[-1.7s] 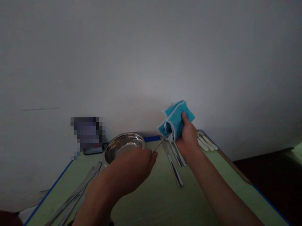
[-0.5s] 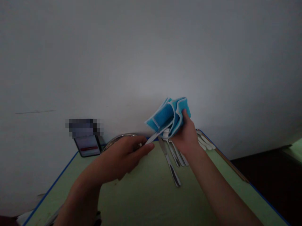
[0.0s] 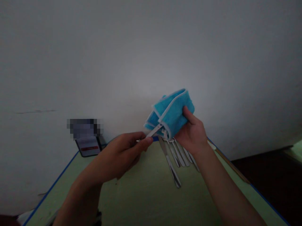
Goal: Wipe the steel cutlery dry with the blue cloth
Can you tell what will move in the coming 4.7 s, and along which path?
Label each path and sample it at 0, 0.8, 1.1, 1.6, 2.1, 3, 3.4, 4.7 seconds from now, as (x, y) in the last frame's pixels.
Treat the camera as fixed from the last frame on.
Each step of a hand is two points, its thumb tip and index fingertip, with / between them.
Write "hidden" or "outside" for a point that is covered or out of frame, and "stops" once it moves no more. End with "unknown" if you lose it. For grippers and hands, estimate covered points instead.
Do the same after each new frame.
blue cloth with white trim: (172, 113) (179, 119) (166, 124) (193, 119) (169, 130) (177, 166) (180, 169) (188, 171)
steel table knife: (156, 129) (163, 139) (157, 142) (165, 144) (165, 136) (148, 152) (147, 154) (155, 157)
left hand: (153, 141)/(148, 153) (161, 146)/(154, 160) (161, 147)/(157, 159) (150, 172)/(157, 146) (145, 167)/(134, 159) (135, 153)/(138, 155) (135, 155)/(141, 162) (131, 166)/(143, 161)
right hand: (182, 106)/(172, 104) (179, 110)/(178, 117) (169, 115)/(167, 120) (194, 107)/(194, 117) (165, 114)/(167, 129) (164, 157)/(168, 160) (167, 160)/(168, 159) (173, 163)/(172, 161)

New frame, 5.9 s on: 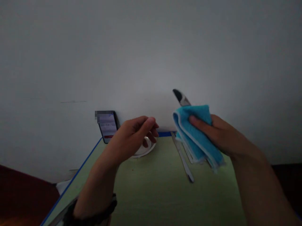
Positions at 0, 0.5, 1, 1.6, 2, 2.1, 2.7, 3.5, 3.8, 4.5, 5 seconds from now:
blue cloth with white trim: (197, 134) (193, 117) (189, 117) (198, 119) (190, 122) (189, 122) (190, 122) (186, 121) (182, 121) (191, 120) (176, 127)
steel table knife: (184, 103) (183, 135) (192, 117) (179, 138) (189, 122) (191, 122) (192, 123) (189, 124) (186, 124) (175, 134) (174, 133)
left hand: (157, 121)/(158, 132) (182, 150)/(177, 163) (181, 133)/(173, 152) (176, 151)/(170, 162) (178, 141)/(175, 153) (178, 138)/(173, 153) (173, 138)/(172, 138) (173, 131)/(171, 139) (174, 131)/(169, 144) (169, 139)/(163, 149) (170, 143)/(165, 153)
right hand: (187, 120)/(183, 128) (199, 105)/(195, 113) (194, 110)/(188, 116) (199, 107)/(202, 119) (190, 113)/(191, 121) (192, 112)/(190, 121) (195, 112)/(191, 119) (193, 113)/(190, 115) (190, 116)/(186, 116) (194, 113)/(191, 117) (182, 120)/(178, 121)

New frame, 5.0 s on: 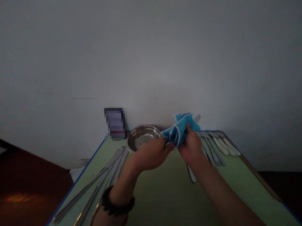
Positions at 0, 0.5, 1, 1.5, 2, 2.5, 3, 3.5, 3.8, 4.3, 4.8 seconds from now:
blue cloth with white trim: (181, 129) (194, 127) (178, 124) (211, 127) (200, 127) (199, 130) (205, 129) (201, 129) (191, 131) (209, 127) (203, 129)
steel table knife: (178, 134) (177, 132) (176, 129) (184, 142) (180, 145) (176, 144) (181, 144) (177, 144) (184, 136) (182, 143) (180, 144)
left hand: (174, 144)/(169, 153) (182, 143)/(172, 160) (168, 139)/(166, 148) (184, 150)/(176, 158) (182, 150)/(176, 159) (180, 148)/(172, 158) (184, 149)/(174, 162) (180, 148)/(171, 160) (181, 147)/(177, 156) (182, 151)/(174, 161) (184, 150)/(175, 161)
right hand: (187, 122)/(184, 123) (204, 115)/(194, 121) (184, 117)/(182, 114) (212, 112)/(208, 122) (199, 117)/(200, 126) (203, 116)/(200, 126) (215, 112)/(204, 121) (205, 116)/(203, 126) (196, 118)/(193, 127) (212, 115)/(208, 122) (207, 115)/(203, 125)

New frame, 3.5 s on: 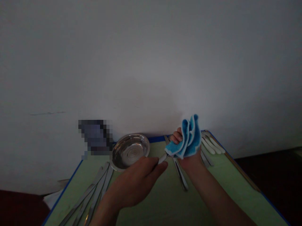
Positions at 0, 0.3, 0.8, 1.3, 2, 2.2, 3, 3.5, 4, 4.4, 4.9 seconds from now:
blue cloth with white trim: (187, 138) (177, 142) (195, 135) (189, 137) (205, 131) (206, 132) (203, 132) (202, 133) (199, 134) (198, 134) (186, 141)
steel table knife: (164, 158) (171, 147) (169, 157) (168, 157) (175, 158) (176, 160) (176, 162) (175, 162) (175, 163) (174, 162) (166, 164)
left hand: (166, 164)/(159, 177) (168, 162)/(165, 170) (169, 167)/(162, 177) (172, 164)/(164, 176) (160, 197)/(155, 181) (163, 201)/(154, 179) (162, 207)/(152, 181) (164, 207)/(154, 180) (165, 202)/(155, 177) (165, 198)/(155, 176) (166, 177)/(157, 174)
right hand: (189, 124)/(188, 135) (181, 127)/(179, 138) (196, 122)/(193, 130) (191, 123)/(188, 133) (204, 117)/(202, 125) (203, 118)/(201, 125) (200, 119)/(200, 126) (199, 119)/(198, 126) (196, 121)/(196, 128) (196, 122)/(196, 131) (185, 128)/(184, 136)

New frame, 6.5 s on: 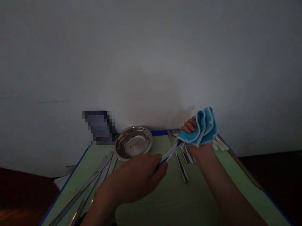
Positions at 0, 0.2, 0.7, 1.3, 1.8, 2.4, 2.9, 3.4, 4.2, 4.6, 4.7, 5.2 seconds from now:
blue cloth with white trim: (201, 128) (208, 127) (200, 130) (185, 135) (202, 125) (190, 129) (201, 126) (194, 127) (178, 133) (165, 126) (166, 126) (188, 123)
steel table knife: (174, 149) (175, 148) (172, 147) (166, 153) (177, 149) (171, 146) (173, 145) (173, 143) (172, 140) (161, 140) (160, 142) (168, 140)
left hand: (169, 164)/(159, 174) (169, 164)/(156, 175) (168, 159)/(156, 170) (172, 157)/(161, 169) (171, 163)/(158, 183) (167, 152)/(165, 165) (165, 155)/(163, 167) unknown
right hand: (203, 114)/(200, 125) (212, 112)/(208, 122) (202, 116)/(200, 125) (188, 122)/(187, 132) (204, 111)/(197, 117) (192, 115)/(190, 122) (202, 114)/(202, 121) (196, 114)/(195, 123) (186, 117)/(178, 121) (170, 122)/(168, 119) (174, 121)/(170, 119) (187, 118)/(189, 121)

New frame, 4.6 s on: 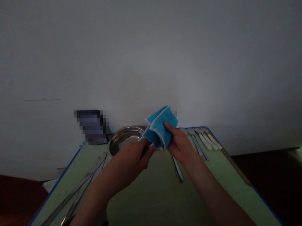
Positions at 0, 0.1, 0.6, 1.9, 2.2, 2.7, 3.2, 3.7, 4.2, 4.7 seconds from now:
blue cloth with white trim: (160, 127) (161, 127) (183, 124) (192, 124) (199, 125) (178, 131) (197, 126) (173, 129) (205, 124) (173, 128)
steel table knife: (155, 141) (155, 143) (162, 141) (167, 144) (170, 144) (170, 143) (171, 142) (172, 142) (173, 142) (175, 131)
left hand: (157, 148)/(150, 157) (157, 149)/(150, 159) (156, 148)/(152, 160) (164, 149)/(158, 163) (166, 148)/(161, 164) (165, 146)/(161, 159) (165, 147)/(159, 162) (165, 142)/(162, 154) (169, 146)/(164, 161) (164, 145)/(158, 155)
right hand: (165, 123)/(163, 120) (168, 122)/(165, 120) (181, 118)/(183, 122) (190, 115)/(190, 119) (197, 114)/(195, 119) (184, 121)/(178, 127) (198, 113)/(194, 120) (184, 121)/(173, 129) (204, 112)/(204, 119) (184, 120)/(173, 127)

